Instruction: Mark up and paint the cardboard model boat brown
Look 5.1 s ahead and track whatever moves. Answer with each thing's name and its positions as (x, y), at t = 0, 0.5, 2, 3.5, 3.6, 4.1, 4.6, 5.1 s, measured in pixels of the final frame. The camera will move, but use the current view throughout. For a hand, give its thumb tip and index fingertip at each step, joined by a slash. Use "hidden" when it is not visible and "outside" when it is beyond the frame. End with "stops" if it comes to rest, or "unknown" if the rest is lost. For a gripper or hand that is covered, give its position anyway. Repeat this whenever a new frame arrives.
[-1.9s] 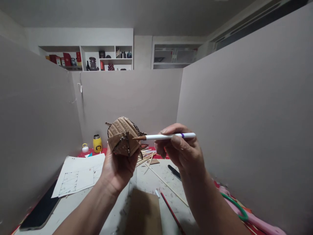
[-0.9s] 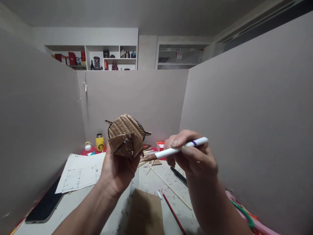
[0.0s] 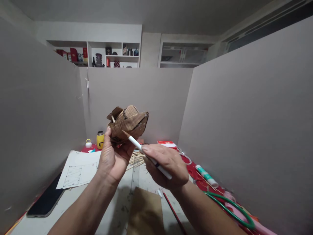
cardboard model boat: (127, 124) (124, 122) (129, 121) (162, 130) (168, 136) (154, 190) (139, 179) (127, 177)
white brush marker with brown tip: (147, 155) (146, 154) (147, 143) (207, 141) (215, 152) (199, 187) (179, 179) (172, 180)
left hand: (112, 127)/(119, 125) (108, 126)/(115, 123) (113, 129)/(126, 129) (145, 156)/(121, 131) (139, 167)/(126, 144) outside/(142, 203) (125, 198)/(129, 183) (115, 187)/(117, 181)
right hand: (147, 156)/(149, 148) (147, 152)/(147, 145) (153, 144)/(149, 141) (200, 136)/(191, 136) (202, 145)/(195, 144) (192, 196)/(174, 172) (180, 181)/(169, 171) (169, 177)/(167, 175)

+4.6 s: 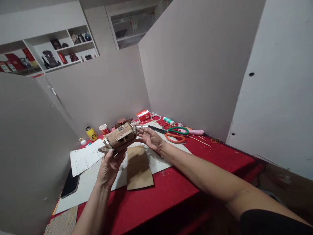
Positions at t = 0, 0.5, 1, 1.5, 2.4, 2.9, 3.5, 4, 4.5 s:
cardboard model boat: (120, 138) (115, 142) (115, 142) (117, 142) (116, 143) (115, 143) (111, 144) stops
white brush marker with brown tip: (142, 127) (142, 132) (142, 131) (144, 131) (145, 134) (136, 144) (129, 150) (125, 152) (128, 148)
left hand: (114, 148)/(116, 144) (109, 150)/(111, 148) (110, 150)/(111, 149) (109, 149)/(112, 148) (104, 150)/(111, 148) (105, 151)/(112, 148) (101, 152)/(110, 149) (101, 152)/(108, 148) (99, 152)/(106, 149)
right hand: (141, 128)/(137, 127) (140, 131)/(139, 130) (141, 129)/(140, 130) (141, 130)/(142, 129) (142, 132)/(141, 133) (134, 144)/(131, 142) (132, 154)/(125, 149) (132, 157)/(124, 149) (133, 153)/(125, 146)

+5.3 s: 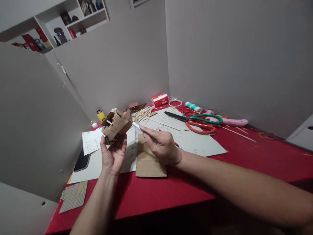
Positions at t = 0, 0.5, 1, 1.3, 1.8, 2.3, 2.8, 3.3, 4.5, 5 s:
cardboard model boat: (116, 126) (119, 127) (121, 127) (120, 128) (117, 127) (127, 126) (129, 128) (126, 127) (114, 129) (106, 134)
white brush marker with brown tip: (140, 129) (131, 139) (131, 145) (134, 140) (142, 128) (156, 118) (154, 118) (154, 120) (154, 124) (152, 124)
left hand: (105, 136)/(114, 132) (107, 136)/(117, 133) (110, 136)/(117, 134) (110, 136)/(117, 135) (105, 136)/(115, 134) (112, 134)/(121, 133) (116, 137)/(123, 133) (118, 139)/(123, 136) (104, 136)/(116, 131) (96, 137)/(108, 130)
right hand: (145, 138)/(136, 129) (137, 146)/(129, 138) (137, 149)/(129, 140) (138, 147)/(131, 138) (142, 133)/(141, 130) (148, 118)/(150, 123) (148, 120)/(149, 125) (146, 126)/(142, 123) (149, 124)/(140, 125) (147, 128)/(139, 128)

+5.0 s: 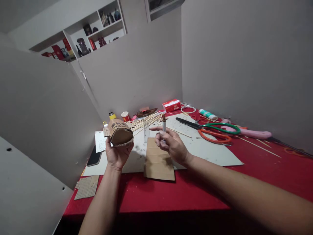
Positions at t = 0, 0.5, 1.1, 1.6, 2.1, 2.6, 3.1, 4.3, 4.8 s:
cardboard model boat: (119, 133) (123, 137) (130, 146) (126, 143) (119, 138) (120, 139) (123, 142) hidden hidden
white brush marker with brown tip: (164, 127) (169, 127) (148, 123) (162, 120) (149, 144) (149, 137) (150, 133) stops
left hand: (111, 135)/(121, 130) (115, 140)/(125, 136) (121, 140)/(130, 137) (118, 140)/(127, 136) (122, 141)/(128, 132) (121, 142)/(127, 138) (120, 141)/(127, 138) unknown
right hand: (158, 131)/(150, 130) (153, 135)/(150, 129) (138, 133)/(129, 133) (148, 127)/(140, 127) (151, 148)/(142, 143) (154, 143)/(145, 135) (158, 141)/(149, 131) (159, 145)/(147, 134) (160, 144)/(149, 133)

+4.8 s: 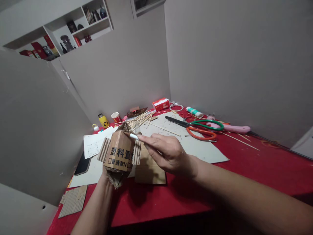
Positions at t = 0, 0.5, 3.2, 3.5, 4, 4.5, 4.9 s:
cardboard model boat: hidden (122, 152) (121, 149) (115, 140) (115, 138) (115, 138) (116, 136)
white brush marker with brown tip: (136, 137) (153, 131) (162, 131) (160, 137) (144, 143) (142, 143) (139, 145)
right hand: (148, 149)/(134, 139) (151, 139)/(144, 132) (159, 135)/(155, 128) (159, 137)/(156, 135) (145, 143)/(140, 142) (144, 144)/(138, 142) (140, 147)/(135, 144)

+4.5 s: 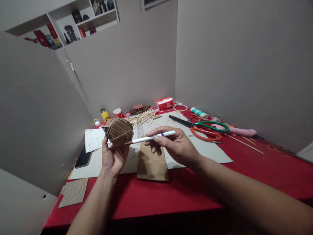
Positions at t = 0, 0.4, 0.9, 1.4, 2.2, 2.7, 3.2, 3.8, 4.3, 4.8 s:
cardboard model boat: (119, 132) (120, 130) (120, 129) (119, 129) (118, 129) (119, 128) (118, 128) (127, 131) (137, 118) (141, 121)
white brush marker with brown tip: (151, 138) (146, 140) (148, 137) (141, 144) (142, 143) (144, 145) (157, 122) (157, 124) (176, 107) (190, 104)
left hand: (109, 135)/(120, 131) (108, 135)/(118, 132) (109, 134)/(118, 133) (108, 134)/(115, 131) (107, 133)/(114, 132) (108, 134)/(114, 134) (108, 134)/(112, 130) (122, 139)/(120, 128) (117, 138)/(122, 135) (110, 136)/(115, 130)
right hand: (153, 138)/(146, 136) (148, 142)/(142, 139) (148, 142)/(142, 137) (143, 148)/(137, 142) (144, 148)/(137, 142) (145, 149)/(141, 143) (151, 133)/(152, 133) (148, 135)/(147, 129) (165, 121)/(164, 120) (169, 117)/(167, 119)

